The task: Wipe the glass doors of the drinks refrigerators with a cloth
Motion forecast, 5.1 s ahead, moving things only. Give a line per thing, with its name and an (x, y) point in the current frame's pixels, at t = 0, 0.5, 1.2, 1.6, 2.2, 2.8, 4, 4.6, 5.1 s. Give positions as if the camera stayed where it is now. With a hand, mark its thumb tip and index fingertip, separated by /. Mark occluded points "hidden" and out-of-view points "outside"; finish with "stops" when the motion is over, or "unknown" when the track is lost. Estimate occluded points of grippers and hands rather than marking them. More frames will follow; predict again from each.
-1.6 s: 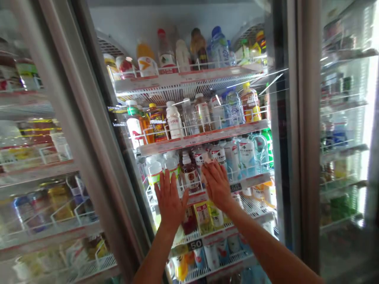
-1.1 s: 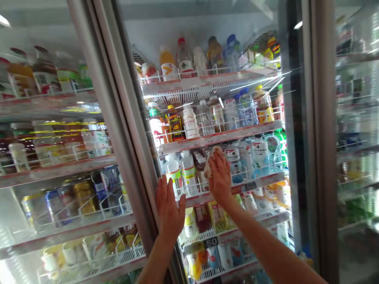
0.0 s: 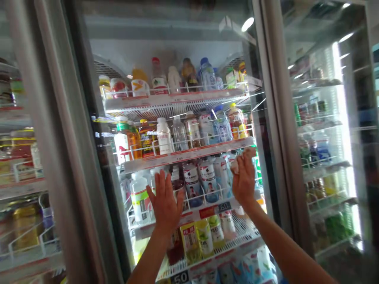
small whitish cleaning cloth: (242, 159) (238, 156) (196, 150) (174, 143) (228, 124) (205, 114) (239, 109) (240, 118) (234, 179)
left hand: (179, 188)/(168, 174) (183, 181)/(172, 166) (152, 175)/(134, 159) (147, 175)/(133, 157) (175, 158)/(169, 141) (173, 145)/(164, 129) (165, 141)/(153, 124) (200, 150)/(196, 133) (212, 188)/(212, 171)
right hand: (232, 172)/(236, 159) (241, 162)/(241, 148) (196, 162)/(192, 146) (166, 163)/(160, 147) (223, 136)/(222, 122) (209, 128)/(203, 115) (230, 121)/(230, 110) (233, 135)/(232, 120) (238, 184)/(229, 176)

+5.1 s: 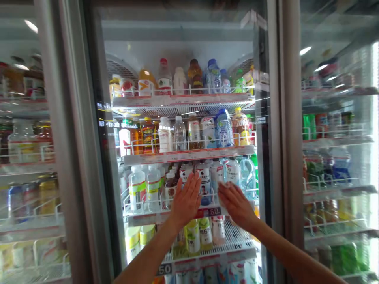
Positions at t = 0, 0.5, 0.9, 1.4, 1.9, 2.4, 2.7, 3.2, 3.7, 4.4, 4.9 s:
small whitish cleaning cloth: (224, 189) (208, 178) (182, 169) (157, 226) (199, 204) (235, 178) (212, 192) (171, 215) (172, 200) (153, 211) (177, 198)
left hand: (200, 194)/(202, 177) (185, 207)/(185, 190) (157, 206)/(155, 189) (146, 224)/(146, 208) (176, 229)/(178, 211) (217, 223)/(217, 205) (242, 217)/(234, 197) (184, 221)/(177, 205) (188, 210)/(181, 196) (167, 214)/(160, 201) (178, 209)/(177, 194)
right hand: (229, 194)/(220, 185) (208, 198)/(200, 186) (183, 194)/(175, 182) (165, 232)/(154, 227) (201, 218)/(192, 209) (233, 199)/(228, 187) (238, 220)/(235, 204) (242, 197)/(242, 184) stops

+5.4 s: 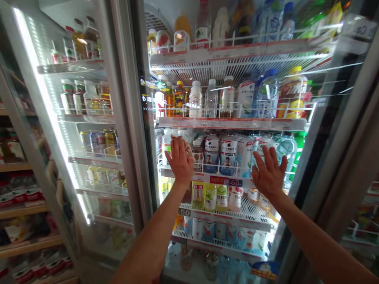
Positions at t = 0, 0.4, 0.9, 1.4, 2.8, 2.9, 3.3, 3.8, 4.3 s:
small whitish cleaning cloth: (184, 147) (181, 141) (212, 148) (180, 132) (279, 131) (305, 174) (301, 155) (217, 112) (195, 132)
left hand: (196, 156)/(191, 142) (192, 151)/(186, 137) (204, 159)/(211, 146) (192, 142)/(187, 127) (277, 158)/(291, 151) (287, 175)/(301, 173) (289, 158)/(304, 151) (227, 128)/(232, 111) (193, 141)/(196, 127)
right hand: (253, 166)/(254, 152) (253, 166)/(256, 152) (264, 163)/(265, 150) (272, 162)/(275, 148) (343, 166)/(367, 145) (346, 166)/(369, 145) (320, 158)/(334, 138) (274, 136)/(284, 115) unknown

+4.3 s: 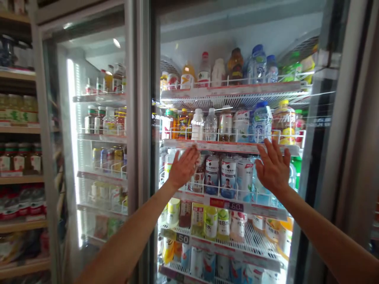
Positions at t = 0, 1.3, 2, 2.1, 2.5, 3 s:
small whitish cleaning cloth: (195, 155) (280, 127) (256, 145) (217, 120) (213, 145) (189, 159)
left hand: (193, 162)/(196, 150) (268, 135)/(279, 126) (245, 151)/(257, 144) (225, 139)/(231, 127) (212, 157)/(217, 147) (186, 171)/(193, 161)

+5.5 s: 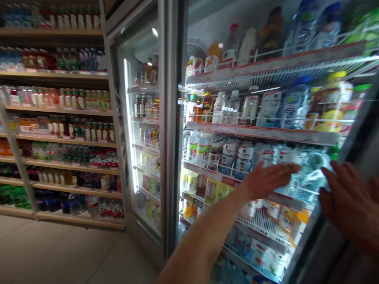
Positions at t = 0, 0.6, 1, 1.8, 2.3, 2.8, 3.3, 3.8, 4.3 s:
small whitish cleaning cloth: (288, 171) (308, 202) (268, 165) (222, 161) (187, 147) (211, 140) (211, 121) (244, 113) (298, 121)
left hand: (277, 192)/(292, 186) (287, 195)/(308, 196) (262, 179)/(275, 175) (214, 164)/(222, 158) (192, 155)/(192, 145) (208, 145)/(210, 134) (214, 131)/(214, 120) (247, 130)/(251, 118) (290, 141)/(294, 117)

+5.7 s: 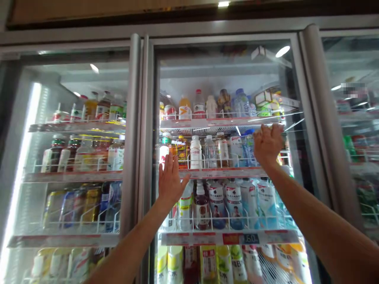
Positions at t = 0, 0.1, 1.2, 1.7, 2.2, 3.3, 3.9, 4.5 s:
small whitish cleaning cloth: (268, 133) (250, 129) (197, 147) (254, 139) (274, 180) (207, 195) (191, 184) (235, 190)
left hand: (187, 173)/(176, 154) (187, 172)/(176, 155) (175, 178)/(168, 161) (207, 188)/(205, 170) (231, 198)/(228, 181) (185, 213)/(180, 194) (171, 224)/(166, 205) (208, 235)/(201, 213)
right hand: (249, 135)/(252, 125) (238, 133)/(241, 124) (190, 164)/(185, 154) (243, 160)/(241, 147) (276, 185)/(267, 176) (210, 200)/(200, 192) (190, 209)/(181, 200) (233, 221)/(225, 209)

